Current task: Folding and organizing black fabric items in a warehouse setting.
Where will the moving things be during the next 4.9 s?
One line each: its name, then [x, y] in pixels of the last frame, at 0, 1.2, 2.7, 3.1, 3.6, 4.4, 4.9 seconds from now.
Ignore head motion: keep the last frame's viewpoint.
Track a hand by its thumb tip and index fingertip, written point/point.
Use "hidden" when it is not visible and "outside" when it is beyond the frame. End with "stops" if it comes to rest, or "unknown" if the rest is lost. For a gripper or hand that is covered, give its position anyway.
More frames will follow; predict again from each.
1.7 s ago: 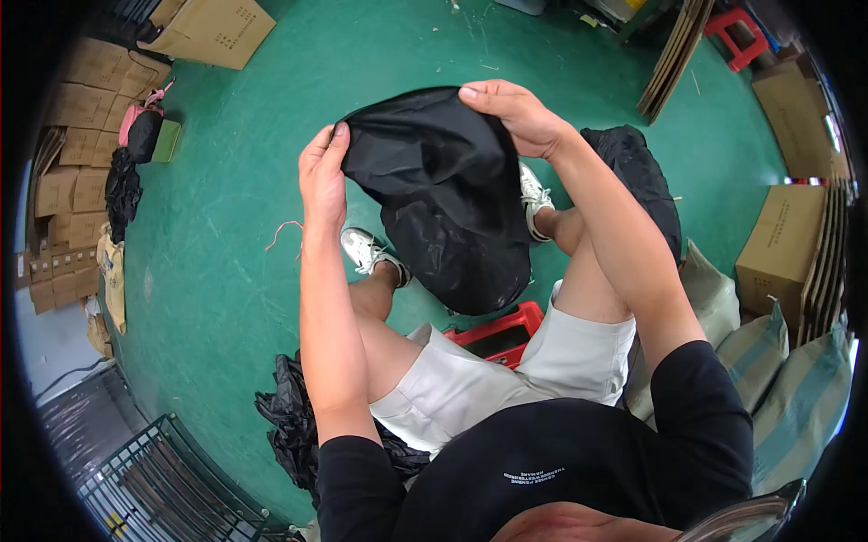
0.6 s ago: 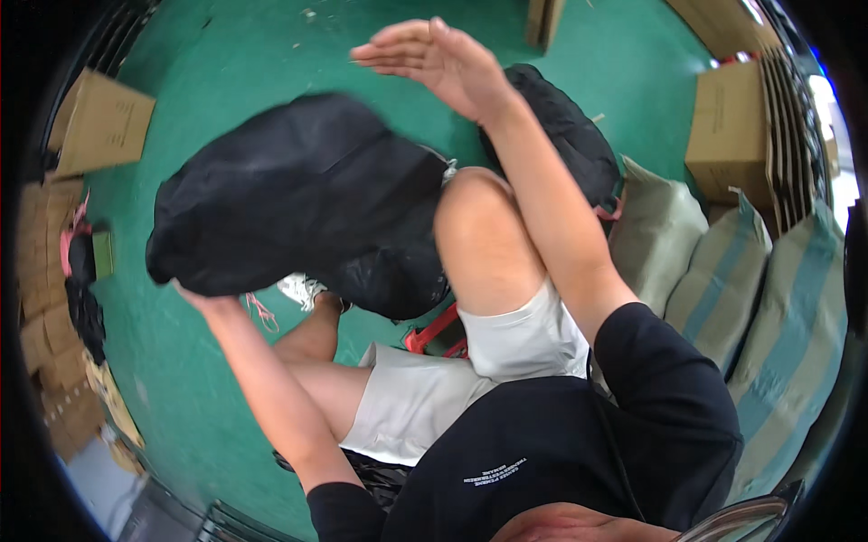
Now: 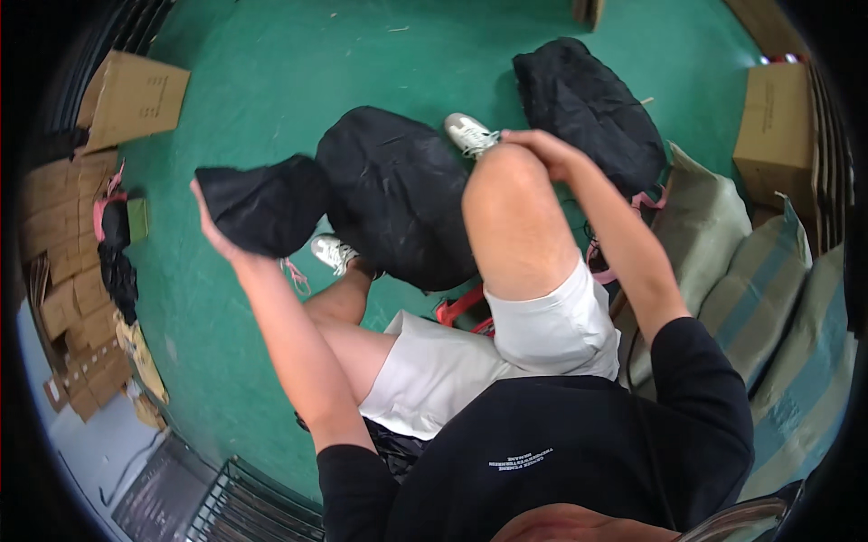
black fabric cover: [264, 206] [341, 184] [323, 125] [326, 122] [315, 125] [326, 114] [336, 123]
left hand: [197, 188]/[224, 175] [225, 181]/[261, 157] [225, 181]/[232, 154] [214, 183]/[226, 159] [226, 183]/[233, 156] [225, 165]/[234, 157] [245, 178]/[251, 153]
right hand: [504, 131]/[490, 150] [331, 112]/[302, 162] outside/[304, 53] [330, 51]/[311, 79] [326, 61]/[317, 81] [338, 42]/[326, 55] [345, 47]/[333, 53]

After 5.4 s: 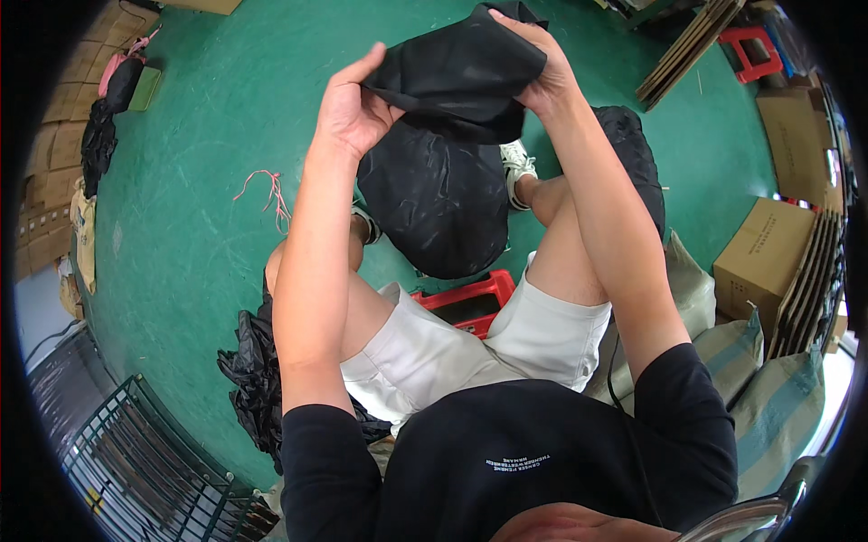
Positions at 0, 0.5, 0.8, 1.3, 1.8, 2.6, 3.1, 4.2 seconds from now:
black fabric cover: [454, 75] [414, 19] [400, 82] [422, 157] [436, 171] [428, 198] stops
left hand: [368, 42]/[400, 50] outside [358, 99]/[369, 106] [378, 200]/[386, 207] [407, 216]/[414, 225] [456, 258]/[455, 264] [379, 325]/[382, 317] [378, 331]/[384, 333]
right hand: [500, 19]/[487, 22] outside [460, 64]/[458, 72] [478, 181]/[478, 188] [477, 193]/[490, 193] [538, 118]/[552, 122] [554, 171]/[566, 181] [504, 240]/[508, 253]

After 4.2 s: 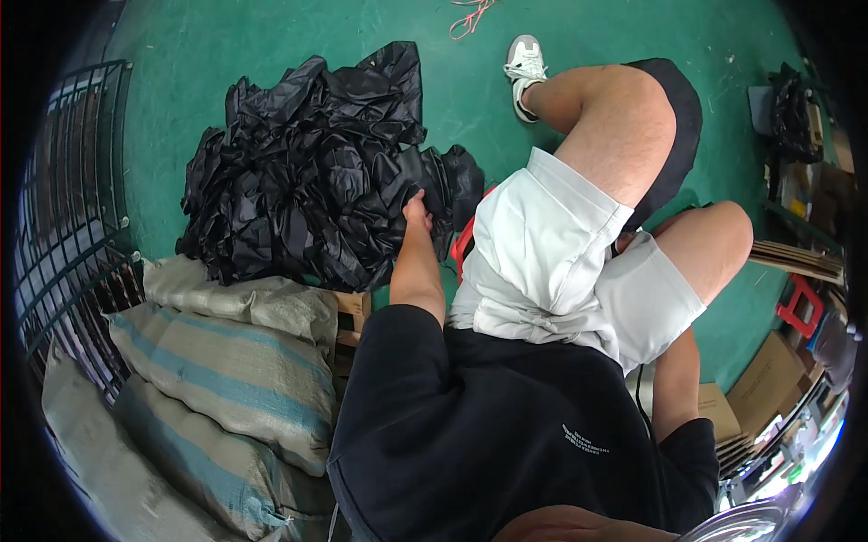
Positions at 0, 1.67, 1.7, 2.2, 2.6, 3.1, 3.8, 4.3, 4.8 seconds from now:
black fabric cover: [411, 183] [753, 194] [755, 205] [737, 256] [750, 153] [746, 96] [771, 160] [777, 133] [773, 141]
left hand: [425, 190]/[426, 197] [799, 190]/[793, 175] [792, 207]/[787, 191] [751, 171]/[774, 175] [688, 22]/[694, 21] [730, 1]/[754, 38] [756, 107]/[762, 98] [743, 49]/[756, 51] [735, 58]/[749, 61]
right hand: [663, 229]/[649, 238] [757, 264]/[754, 253] [769, 255]/[767, 238] [794, 233]/[775, 211] [815, 183]/[806, 177] [768, 143]/[757, 123] [805, 183]/[805, 171] [812, 198]/[813, 173] [804, 211]/[797, 165]

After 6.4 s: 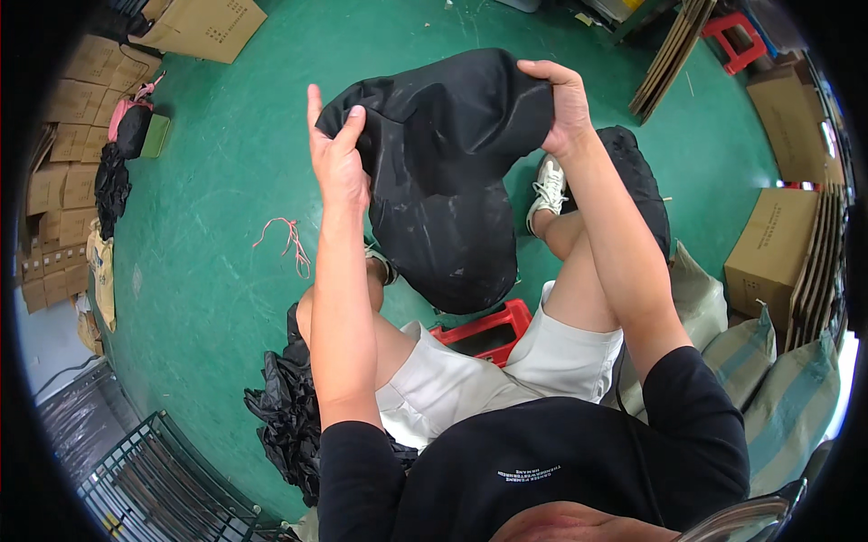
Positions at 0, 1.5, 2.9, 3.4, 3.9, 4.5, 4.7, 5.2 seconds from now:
black fabric cover: [441, 125] [432, 185] [435, 251] stops
left hand: [365, 111]/[324, 90] [372, 204]/[374, 196] [432, 281]/[436, 291] [488, 307]/[482, 293] [340, 402]/[345, 405] [424, 367]/[420, 368] [408, 370]/[404, 371] [404, 366]/[391, 378]
right hand: [529, 57]/[502, 64] [483, 163]/[478, 168] [569, 156]/[584, 163] [598, 198]/[608, 204] [597, 185]/[609, 183] [626, 174]/[637, 182] [624, 176]/[634, 190] [649, 181]/[649, 201]

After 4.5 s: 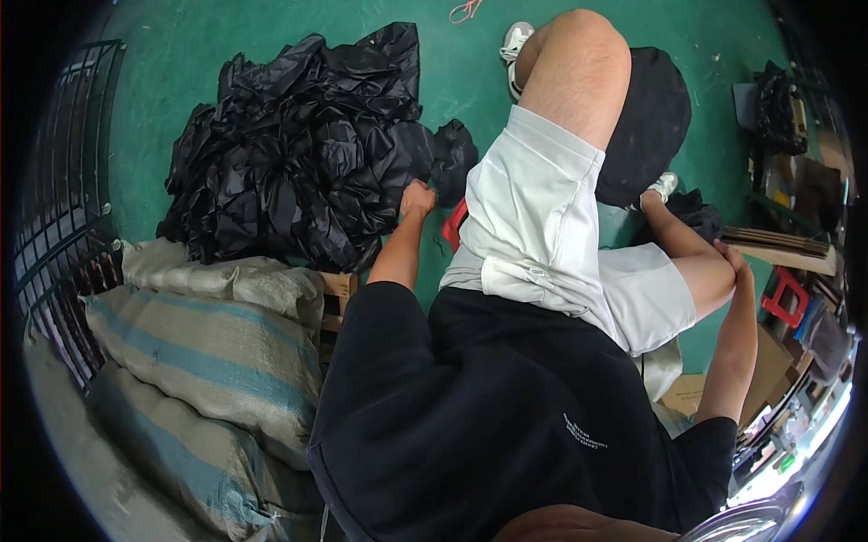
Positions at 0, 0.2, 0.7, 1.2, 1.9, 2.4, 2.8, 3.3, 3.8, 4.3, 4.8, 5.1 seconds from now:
black fabric cover: [404, 156] [404, 156] [404, 156] [408, 144] [408, 141] [353, 148] [300, 66] [792, 129] [800, 131] [781, 121] [780, 112] [782, 110]
left hand: [432, 191]/[424, 188] [419, 178]/[410, 176] [414, 172]/[388, 171] [420, 179]/[397, 179] [413, 170]/[398, 164] [304, 158]/[311, 165] [213, 41]/[227, 64] [750, 164]/[764, 167] [758, 105]/[751, 98] [742, 81]/[743, 86] [739, 56]/[742, 61] [735, 65]/[742, 66]
right hand: [714, 239]/[707, 252] [715, 238]/[706, 252] [723, 257]/[708, 267] [715, 245]/[702, 258] [716, 248]/[703, 261] [703, 231]/[702, 235] [699, 206]/[700, 210] [752, 124]/[717, 95] [748, 120]/[753, 100] [744, 126]/[741, 103] [767, 122]/[756, 105] [759, 110]/[739, 95]

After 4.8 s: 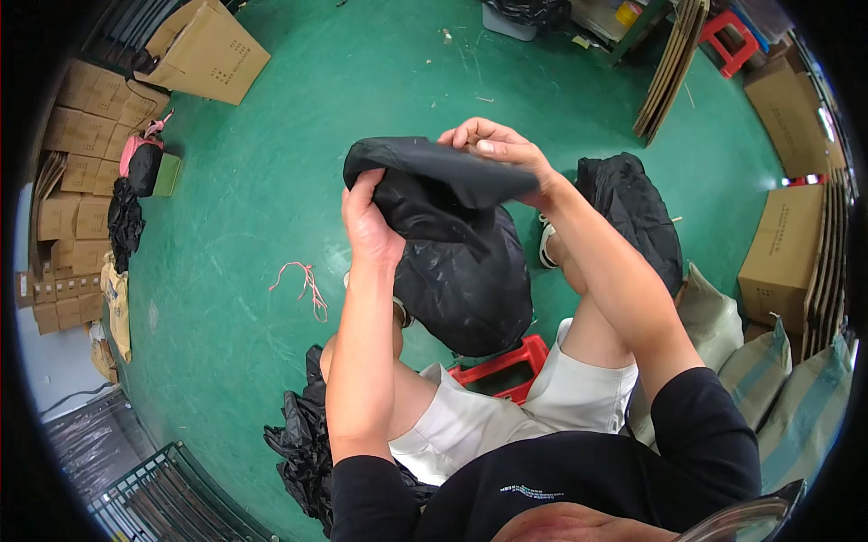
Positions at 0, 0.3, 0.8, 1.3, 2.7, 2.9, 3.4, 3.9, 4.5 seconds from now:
black fabric cover: [434, 183] [427, 182] [454, 193] [453, 193] [386, 227] [432, 265] [468, 200] [452, 192] [450, 172]
left hand: [375, 166]/[388, 146] [390, 173]/[392, 158] [436, 200]/[443, 168] [426, 187]/[416, 166] [360, 177]/[382, 168] [434, 198]/[435, 191] [411, 160]/[442, 172] [412, 188]/[404, 171] [377, 175]/[368, 169]
right hand: [480, 139]/[457, 139] [456, 156]/[440, 167] [470, 157]/[476, 150] [481, 201]/[458, 155] [433, 263]/[459, 247] [473, 176]/[450, 158] [478, 173]/[463, 163] [508, 150]/[485, 136] [512, 133]/[530, 134]

